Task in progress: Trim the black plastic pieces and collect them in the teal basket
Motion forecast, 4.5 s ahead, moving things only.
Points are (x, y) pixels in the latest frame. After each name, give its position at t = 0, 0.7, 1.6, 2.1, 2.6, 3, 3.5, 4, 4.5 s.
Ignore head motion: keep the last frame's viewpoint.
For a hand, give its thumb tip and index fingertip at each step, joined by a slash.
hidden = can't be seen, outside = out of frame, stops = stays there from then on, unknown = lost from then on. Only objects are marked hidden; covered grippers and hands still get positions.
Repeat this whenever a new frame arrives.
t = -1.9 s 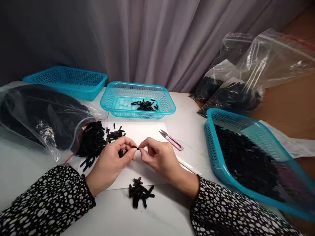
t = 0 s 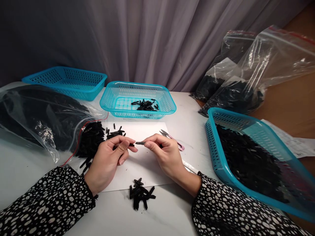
long white-handled trimming knife: (187, 165) (187, 165) (187, 165) (187, 165) (187, 165) (187, 165) (180, 189) hidden hidden
small black plastic piece: (140, 143) (148, 137) (138, 142) (140, 140) (138, 145) hidden hidden hidden hidden
left hand: (134, 137)/(134, 143) (134, 140)/(132, 144) (135, 148)/(136, 141) (139, 144)/(134, 145) (139, 145)/(136, 144) (137, 147)/(135, 146) (137, 146)/(134, 144) (134, 144)/(133, 144) (131, 141)/(129, 143)
right hand: (143, 142)/(143, 146) (151, 135)/(150, 140) (142, 142)/(138, 144) (143, 139)/(144, 146) (140, 143)/(142, 150) (152, 91)/(150, 89) (164, 154)/(167, 155) (156, 132)/(152, 120) (146, 147)/(143, 143)

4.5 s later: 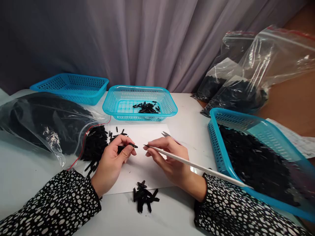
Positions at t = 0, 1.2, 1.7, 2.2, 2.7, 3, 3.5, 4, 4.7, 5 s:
long white-handled trimming knife: (194, 166) (178, 193) (185, 182) (183, 183) (178, 188) (172, 199) (173, 193) (188, 183) hidden hidden
small black plastic piece: (134, 146) (137, 152) (135, 149) (135, 151) (136, 152) stops
left hand: (134, 143)/(132, 146) (140, 145)/(135, 154) (136, 144)/(133, 150) (134, 147)/(133, 152) (138, 147)/(135, 153) (141, 147)/(136, 157) (142, 149)/(138, 157) (137, 149)/(135, 154) stops
right hand: (149, 150)/(146, 146) (146, 160)/(140, 167) (148, 156)/(147, 159) (146, 159)/(143, 163) (145, 159)/(143, 164) (147, 164)/(145, 171) (151, 155)/(143, 161) (150, 155)/(149, 161) (149, 161)/(145, 167) (149, 161)/(145, 167)

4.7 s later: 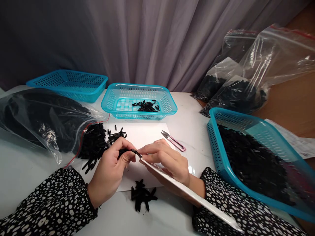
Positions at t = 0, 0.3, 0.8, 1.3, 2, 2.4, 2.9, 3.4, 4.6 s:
long white-handled trimming knife: (187, 190) (187, 190) (173, 198) (192, 191) (192, 190) (179, 196) (173, 172) (177, 180) (167, 161)
small black plastic piece: (135, 152) (135, 152) (136, 152) (139, 152) (135, 151) (135, 151) (137, 150) (137, 149) (127, 145)
left hand: (133, 148)/(133, 154) (134, 148)/(134, 154) (138, 149)/(134, 158) (137, 150)/(134, 157) (132, 152)/(134, 157) (133, 151)/(133, 159) (136, 147)/(133, 151) (137, 145)/(134, 150) (135, 149)/(136, 134)
right hand: (148, 159)/(143, 165) (147, 159)/(144, 165) (149, 162)/(141, 170) (151, 152)/(149, 160) (146, 160)/(147, 166) (147, 160)/(144, 168) (154, 140)/(148, 147) (152, 137)/(150, 143) (125, 166)/(111, 167)

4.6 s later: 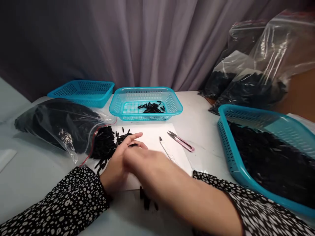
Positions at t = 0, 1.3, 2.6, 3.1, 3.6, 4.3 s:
small black plastic piece: (133, 145) (139, 142) (140, 140) (143, 140) stops
left hand: (141, 149)/(141, 135) (142, 142)/(137, 147) (138, 140)/(136, 148) (138, 137)/(134, 141) (136, 140)/(135, 138) (137, 142)/(134, 142)
right hand: (131, 164)/(119, 165) (142, 140)/(145, 146) (146, 136)/(143, 137) (144, 137)/(145, 145) (145, 137)/(145, 144) (145, 136)/(146, 141)

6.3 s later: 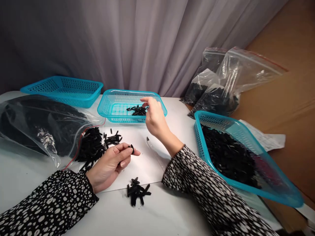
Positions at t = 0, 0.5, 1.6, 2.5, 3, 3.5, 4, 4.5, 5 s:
long white-handled trimming knife: hidden hidden (172, 167) (169, 175) (163, 185) (176, 170) (169, 177) (171, 178) (169, 181)
left hand: (136, 147)/(135, 154) (134, 149)/(135, 145) (133, 143)/(131, 142) (134, 144)/(133, 144) (133, 144)/(130, 142) (134, 145)/(130, 142) (132, 144)/(130, 149) (133, 146)/(129, 150) (134, 147)/(129, 152)
right hand: (150, 113)/(138, 102) (152, 153)/(151, 149) (140, 153)/(143, 155) (138, 155)/(136, 156) (138, 154)/(134, 159) (143, 148)/(144, 150) (137, 156)/(137, 156) (139, 161)/(138, 163) (142, 159)/(137, 164)

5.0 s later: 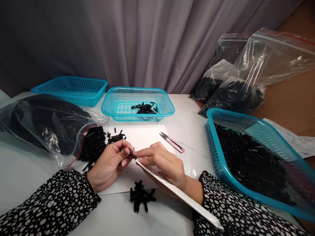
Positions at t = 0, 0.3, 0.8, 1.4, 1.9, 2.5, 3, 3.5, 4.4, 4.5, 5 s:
long white-handled trimming knife: (175, 190) (180, 190) (182, 186) (178, 184) (180, 187) (171, 195) (185, 190) (178, 190) (177, 190) (173, 181) (161, 174)
small black plastic piece: (132, 154) (134, 151) (134, 145) (133, 144) (133, 146) (132, 149) (132, 148) (131, 149) (135, 155) (134, 154) (138, 155)
left hand: (136, 148)/(132, 153) (133, 146)/(128, 148) (135, 145)/(127, 151) (136, 148)/(127, 152) (136, 149)/(125, 155) (138, 151)/(124, 158) (136, 152)/(121, 157) (135, 152)/(121, 157) (140, 161)/(128, 163) (138, 159)/(125, 161) (142, 160)/(129, 161)
right hand: (145, 162)/(139, 168) (144, 162)/(141, 166) (142, 160)/(142, 162) (143, 158)/(142, 158) (142, 159)/(141, 160) (143, 155)/(138, 165) (146, 151)/(145, 161) (145, 160)/(138, 166) (149, 152)/(144, 160) (152, 148)/(146, 154) (143, 147)/(139, 151)

